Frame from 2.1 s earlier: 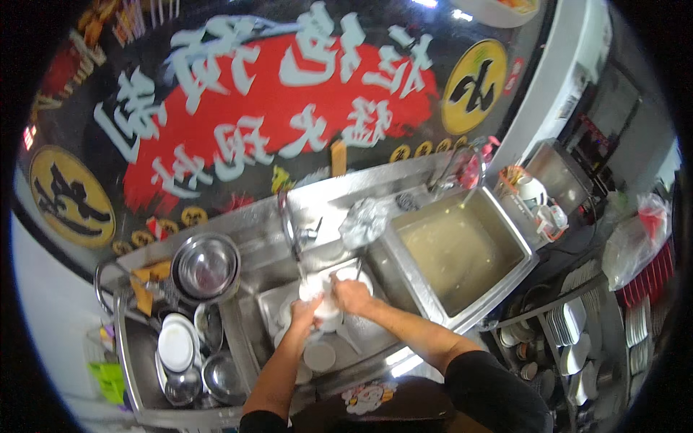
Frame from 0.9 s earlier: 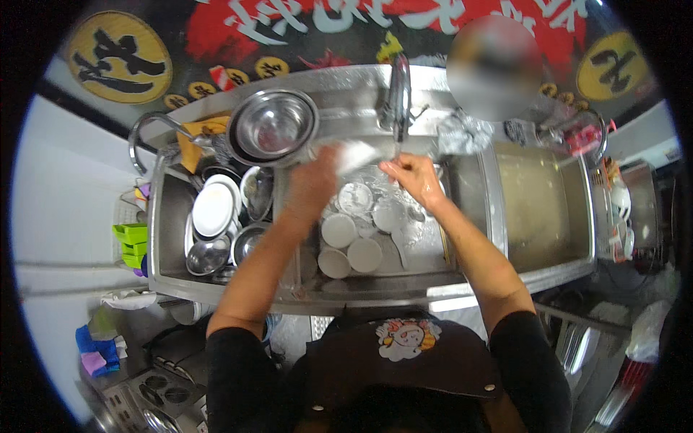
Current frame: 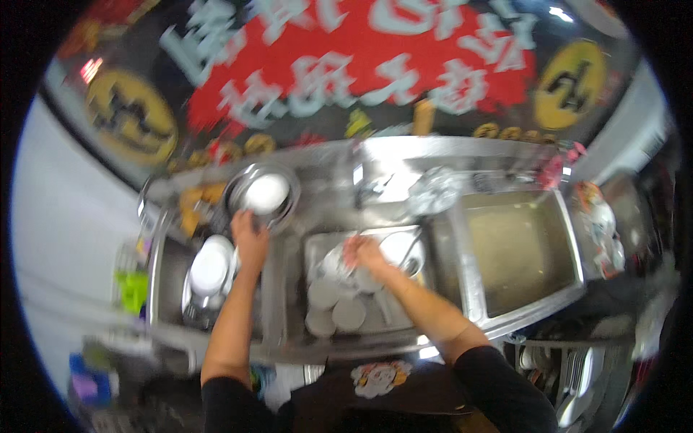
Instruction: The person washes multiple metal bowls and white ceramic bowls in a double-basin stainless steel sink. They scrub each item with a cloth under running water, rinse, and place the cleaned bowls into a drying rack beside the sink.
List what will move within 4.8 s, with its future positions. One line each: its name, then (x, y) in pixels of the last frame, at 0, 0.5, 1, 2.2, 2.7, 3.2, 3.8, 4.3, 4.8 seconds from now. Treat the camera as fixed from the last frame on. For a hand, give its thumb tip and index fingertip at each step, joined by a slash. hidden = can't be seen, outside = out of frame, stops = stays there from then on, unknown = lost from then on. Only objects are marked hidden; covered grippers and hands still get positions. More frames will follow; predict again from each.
stainless steel bowl: (201, 311) (201, 311) (203, 313) (363, 247) (363, 238) (353, 253) (359, 254) (372, 239) (359, 264)
left hand: (263, 228)/(251, 211) (272, 258)/(271, 245) (222, 332)/(221, 327) (370, 255)/(376, 249) (337, 224)/(348, 223) (356, 220)/(366, 232) (371, 233)/(375, 219) (369, 240)/(363, 224) (377, 228)/(375, 232)
right hand: (355, 245)/(347, 247) (362, 237)/(362, 236) (337, 259)/(338, 262) (373, 227)/(381, 215) (406, 234)/(385, 233) (351, 252)/(367, 259) (383, 222)/(372, 231) (411, 220)/(389, 227) (362, 233)/(366, 253)

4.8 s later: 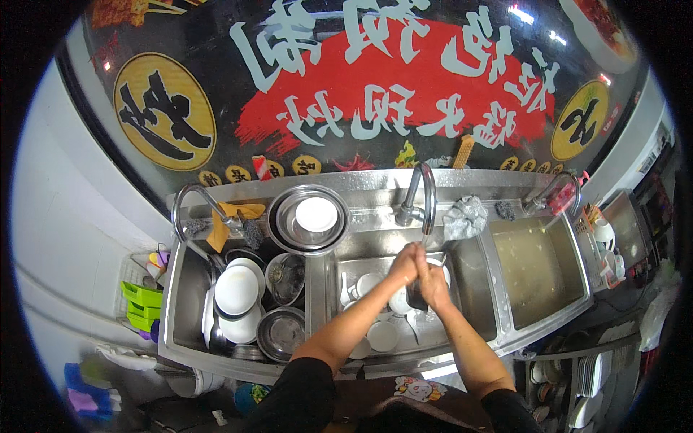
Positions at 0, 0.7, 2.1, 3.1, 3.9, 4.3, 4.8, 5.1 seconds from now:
stainless steel bowl: (417, 284) (426, 274) (423, 263) (408, 267) (408, 275) (416, 259) (415, 263) (416, 288)
left hand: (425, 251)/(420, 255) (408, 250)/(411, 251) (413, 275)/(420, 282) (404, 282)/(404, 282) (403, 262)/(395, 264) (403, 284)/(393, 261) (395, 288)/(383, 257) (395, 299)/(400, 298)
right hand: (421, 254)/(415, 274) (446, 261)/(431, 277) (433, 231)/(425, 230) (437, 283)/(440, 265) (434, 284)/(433, 275) (406, 280)/(403, 282) (408, 280)/(405, 281) (446, 264)/(427, 267)

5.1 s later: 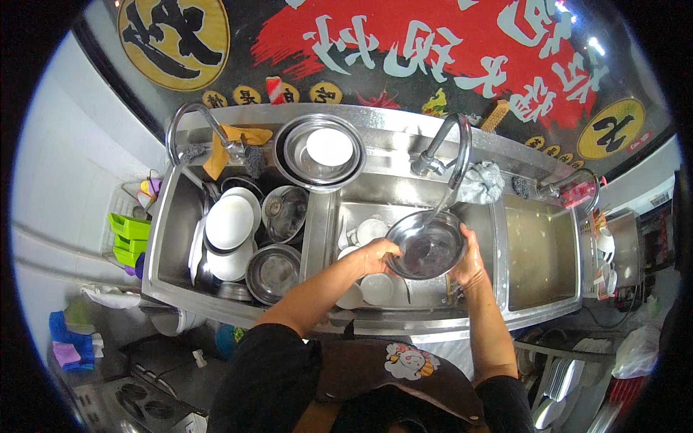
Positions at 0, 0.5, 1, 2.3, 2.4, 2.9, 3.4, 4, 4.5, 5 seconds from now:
small white ceramic bowl: (329, 146) (332, 144) (324, 138) (384, 221) (410, 220) (419, 222) (394, 167) (389, 160) stops
stainless steel bowl: (426, 245) (430, 231) (421, 200) (322, 150) stops
stainless steel bowl: (285, 213) (285, 213) (285, 213) (285, 213) (285, 213) (285, 213) (285, 213) (291, 216) (397, 227) (442, 225)
left hand: (400, 252)/(404, 251) (330, 170)/(339, 156) (321, 143)/(322, 143) (372, 250)/(382, 237) (392, 234)/(393, 211) (404, 225)/(406, 212) (312, 244)/(310, 234) (281, 236)/(278, 233) (368, 230)/(374, 234) (408, 213)/(425, 221)
right hand: (462, 226)/(439, 225) (450, 243)/(446, 239) (423, 229)/(415, 233) (399, 222)/(395, 220) (419, 225)/(416, 221) (426, 231)/(426, 232) (406, 180)/(403, 187) (416, 197)/(403, 205) (455, 220)/(441, 224) (418, 250)/(424, 233)

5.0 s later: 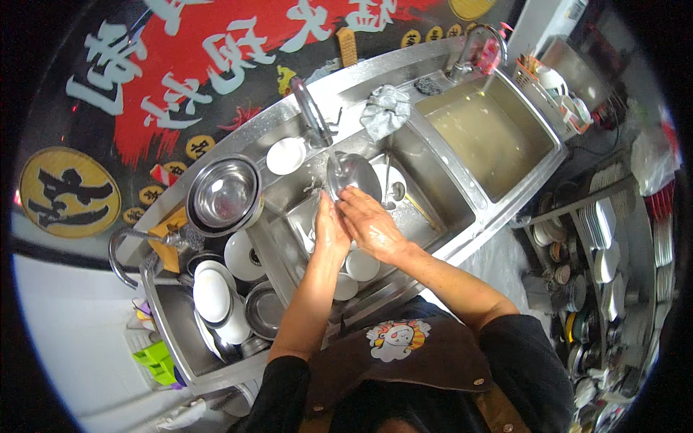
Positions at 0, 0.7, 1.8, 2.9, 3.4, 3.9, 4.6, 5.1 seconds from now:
stainless steel bowl: (353, 182) (339, 195) (357, 181) (347, 190) (337, 193) (320, 191) (342, 193) (354, 236)
left hand: (322, 192)/(345, 185) (307, 205)/(322, 203) (360, 203)/(348, 181) (317, 201)/(336, 201) (300, 197)/(324, 189) (327, 212)/(335, 213) (337, 213)/(335, 207) (363, 205)/(352, 198)
right hand: (349, 218)/(344, 200) (375, 177)/(358, 182) (387, 158)/(366, 169) (380, 172)/(370, 185) (319, 211)/(320, 186) (343, 174)/(315, 192) (369, 204)/(372, 189) (372, 218)/(368, 209)

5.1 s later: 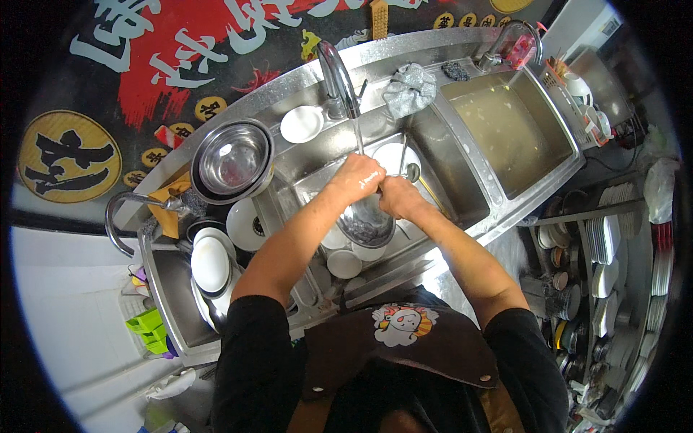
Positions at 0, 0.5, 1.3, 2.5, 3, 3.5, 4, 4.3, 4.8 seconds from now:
stainless steel bowl: (365, 214) (363, 157) (361, 177) (302, 160) (231, 160) stops
stainless steel bowl: (263, 284) (263, 284) (263, 284) (263, 284) (263, 284) (238, 273) (316, 191) (360, 166) (379, 202)
left hand: (378, 184)/(368, 175) (368, 189)/(360, 176) (350, 202)/(353, 195) (265, 194)/(251, 176) (246, 254)/(239, 247) (220, 270)/(216, 256) (288, 194)/(292, 170) (341, 186)/(329, 161) (354, 183)/(343, 179)
right hand: (387, 199)/(384, 188) (384, 177)/(383, 174) (389, 167)/(393, 155) (358, 189)/(356, 187) (374, 205)/(371, 208) (376, 211)/(374, 216) (368, 210)/(367, 216) (387, 183)/(387, 194) (393, 201)/(386, 184)

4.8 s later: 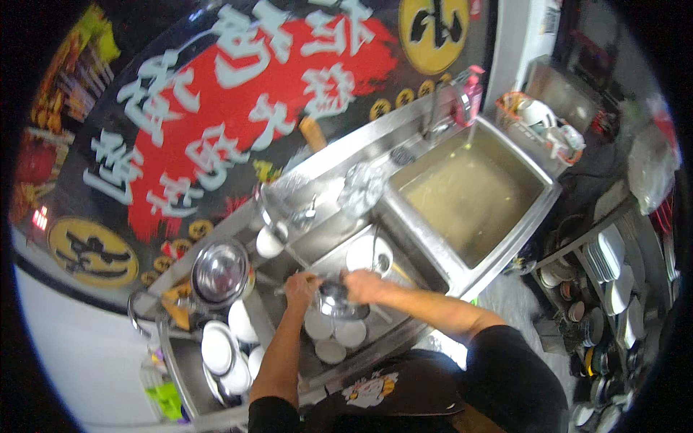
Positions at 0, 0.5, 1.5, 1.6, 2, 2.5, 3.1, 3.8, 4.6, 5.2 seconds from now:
stainless steel bowl: (340, 298) (325, 252) (323, 276) (329, 281) (311, 271) (319, 276) (331, 275) (303, 283) (333, 297) (319, 254)
left hand: (322, 282)/(314, 279) (333, 292)/(332, 281) (314, 298)/(301, 274) (313, 300)/(303, 275) (301, 301)/(304, 290) (295, 288)/(307, 282) (300, 280)/(312, 275) (291, 292)/(297, 288) (331, 273)/(326, 268) (335, 279)/(337, 276)
right hand: (352, 295)/(347, 280) (348, 261)/(347, 255) (332, 266)/(347, 265) (327, 261)/(343, 254) (310, 311)/(308, 291) (329, 299)/(325, 293) (316, 292)/(313, 272) (335, 292)/(332, 273) (351, 283)/(342, 272) (336, 273)/(337, 273)

